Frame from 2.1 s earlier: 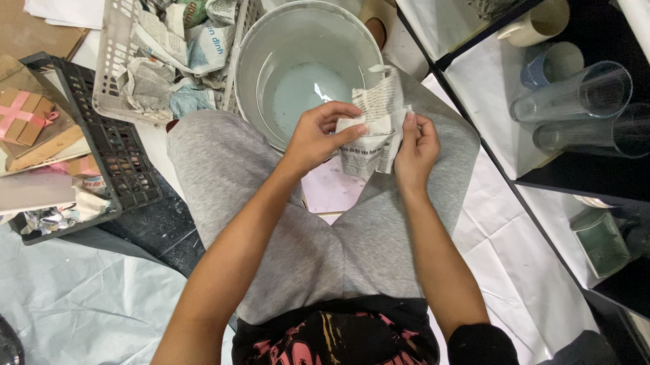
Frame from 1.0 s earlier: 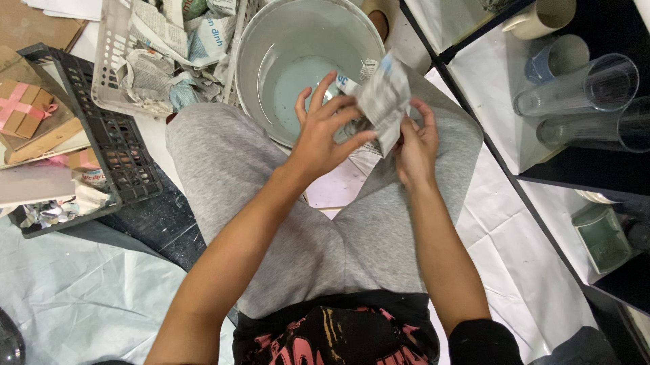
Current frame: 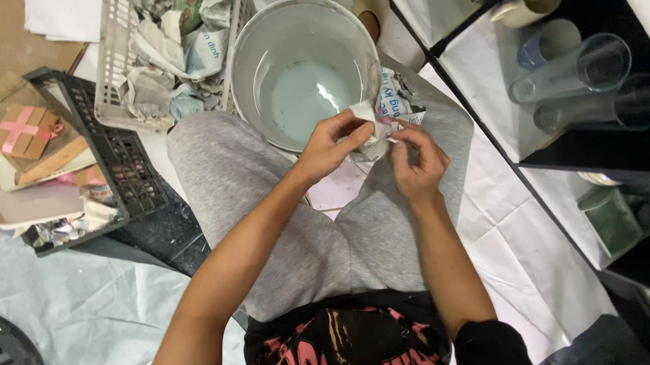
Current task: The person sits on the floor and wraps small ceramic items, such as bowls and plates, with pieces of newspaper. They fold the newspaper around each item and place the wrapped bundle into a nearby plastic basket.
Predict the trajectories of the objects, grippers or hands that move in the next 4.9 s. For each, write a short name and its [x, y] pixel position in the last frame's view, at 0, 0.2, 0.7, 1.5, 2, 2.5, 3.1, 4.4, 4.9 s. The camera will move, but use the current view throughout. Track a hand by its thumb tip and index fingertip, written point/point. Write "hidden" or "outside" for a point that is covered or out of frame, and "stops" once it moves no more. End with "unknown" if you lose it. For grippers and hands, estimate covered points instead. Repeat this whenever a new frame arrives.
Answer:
newspaper sheet with blue headline: [386, 117] [393, 111] [413, 171] [437, 245] [425, 236] [435, 223] [445, 229] [463, 217] [489, 239]
small blue-rimmed ceramic dish: hidden hidden hidden [647, 172] [647, 172] [647, 172] [647, 172] [647, 172] [643, 150]
left hand: [366, 131]/[373, 123] [372, 135]/[375, 128] [349, 132]/[354, 120] [400, 215]/[405, 193] [400, 204]/[394, 197] [392, 210]/[390, 197] [406, 229]/[406, 208] [428, 215]/[426, 200] [460, 231]/[458, 216]
right hand: [400, 138]/[399, 131] [401, 146]/[403, 139] [489, 213]/[502, 211] [503, 260]/[517, 243] [462, 260]/[469, 244] [470, 259]/[491, 225] [460, 227]/[491, 195] [546, 193]/[555, 186] [619, 153]/[595, 158]

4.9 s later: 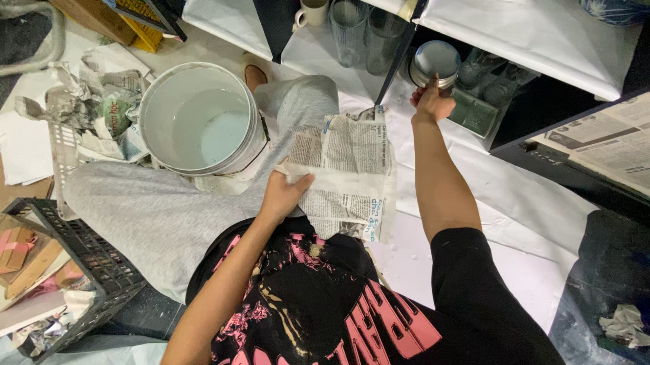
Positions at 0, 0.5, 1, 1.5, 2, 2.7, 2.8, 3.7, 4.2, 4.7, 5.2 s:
newspaper sheet with blue headline: [343, 174] [322, 171] [311, 163] [293, 178] [296, 164] [289, 171] [288, 182] [285, 186] [281, 192] [295, 207] [289, 217]
small blue-rimmed ceramic dish: [437, 61] [432, 60] [424, 95] [309, 158] [288, 181] [274, 194] [274, 192] hidden hidden hidden hidden
left hand: [311, 176]/[306, 167] [290, 178]/[285, 165] [276, 178]/[277, 172] [265, 183]/[265, 177] [248, 173]/[276, 180] [276, 192]/[276, 179] [275, 188]/[276, 177] [280, 197]/[277, 180] [275, 201]/[274, 181] [284, 209]/[286, 189] [260, 201]/[278, 183]
right hand: [434, 73]/[424, 86] [437, 77]/[432, 83] [431, 114]/[425, 121] [336, 166]/[336, 172] [312, 186]/[312, 193] [298, 197]/[305, 201] [301, 186]/[307, 181] [290, 191]/[288, 189] [299, 182]/[300, 173] [294, 200]/[283, 186] [294, 206]/[278, 199]

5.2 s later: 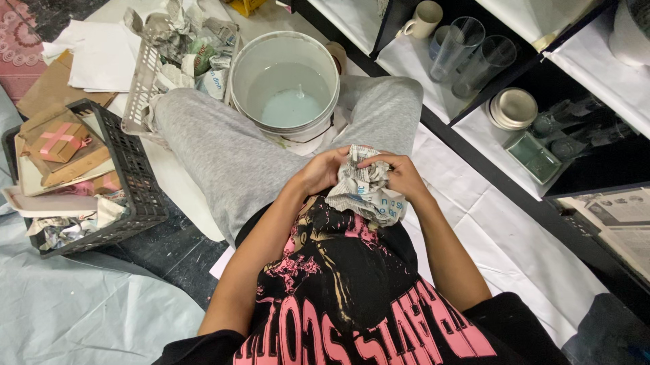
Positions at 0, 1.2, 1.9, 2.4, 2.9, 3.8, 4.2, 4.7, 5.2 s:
newspaper sheet with blue headline: [366, 185] [358, 173] [354, 157] [371, 164] [383, 163] [356, 158] [344, 160] [344, 158] [338, 158]
left hand: [350, 160]/[369, 151] [349, 150]/[353, 144] [341, 141]/[343, 134] [355, 155]/[361, 141] [373, 190]/[375, 136] [353, 163]/[350, 140] [337, 155]/[341, 139] [323, 133]/[338, 137] [317, 126]/[326, 151]
right hand: [371, 178]/[360, 166] [352, 196]/[357, 163] [357, 167]/[352, 141] [373, 173]/[370, 152] [392, 161]/[382, 148] [370, 164]/[365, 143] [338, 185]/[345, 158] [343, 176]/[347, 172] [345, 138]/[351, 155]

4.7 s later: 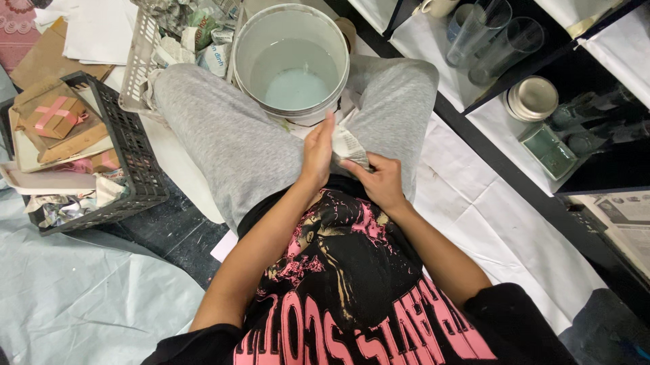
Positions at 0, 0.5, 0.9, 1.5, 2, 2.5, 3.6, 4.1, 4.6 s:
newspaper sheet with blue headline: [347, 144] [341, 144] [344, 134] [334, 102] [328, 69] outside outside outside outside
left hand: [326, 117]/[342, 121] [320, 109]/[328, 136] [320, 110]/[332, 134] [316, 97]/[323, 107] [319, 84]/[320, 79] outside outside outside outside/[391, 1]
right hand: [346, 164]/[350, 159] [350, 123]/[355, 142] [364, 107]/[346, 118] [354, 78]/[338, 92] [356, 54]/[340, 65] [371, 34]/[349, 46] [342, 72]/[337, 72] [337, 85]/[335, 96] [333, 73]/[330, 76]

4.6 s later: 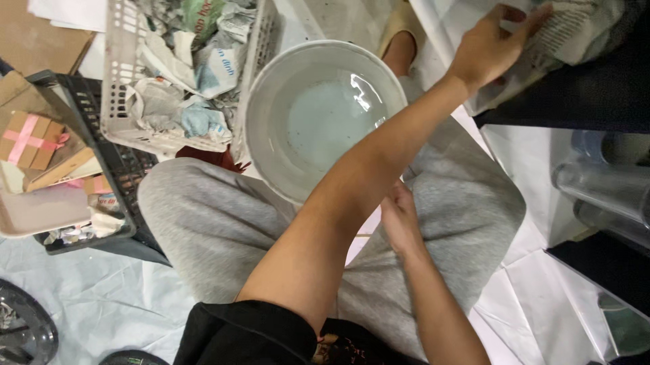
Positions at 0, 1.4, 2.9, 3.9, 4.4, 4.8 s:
green-printed newspaper scrap: [201, 20] [201, 20] [201, 20] [201, 20] [201, 20] [195, 33]
left hand: [536, 17]/[515, 25] [215, 82]/[212, 76] [237, 100]/[239, 83] [256, 112]/[247, 89] [235, 102]/[232, 98] [229, 64]/[229, 43]
right hand: [377, 185]/[371, 172] [197, 172]/[194, 156] [260, 78]/[261, 47] [268, 53]/[256, 40] [284, 46]/[258, 39] [280, 38]/[255, 36]

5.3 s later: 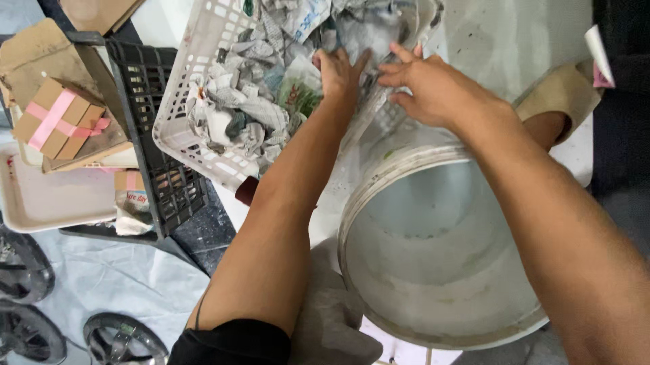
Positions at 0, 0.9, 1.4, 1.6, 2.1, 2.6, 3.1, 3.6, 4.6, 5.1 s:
crumpled newspaper with red lettering: hidden [299, 100] [273, 165] [278, 185] [337, 183] [288, 217] [261, 204] [235, 187] [234, 160] [279, 142]
torn newspaper piece with black print: hidden hidden hidden hidden [216, 171] [222, 193] [190, 165] hidden hidden hidden
newspaper scrap with dense text: hidden hidden hidden hidden hidden hidden hidden [318, 190] [329, 137] hidden
left hand: [349, 84]/[364, 48] [244, 100]/[273, 92] [252, 165]/[257, 147] [277, 182]/[277, 166] [190, 212]/[190, 191] [239, 237]/[239, 210] [251, 224]/[270, 223] [199, 198]/[218, 191] [209, 180]/[216, 176] [253, 133]/[239, 134]
right hand: [399, 99]/[383, 81] [336, 128]/[348, 60] [262, 210]/[301, 103] [264, 243]/[278, 171] [327, 182]/[328, 157] [292, 220]/[286, 180] [275, 215]/[282, 183] [327, 198]/[331, 169] [334, 127]/[343, 99] [308, 110]/[307, 89]

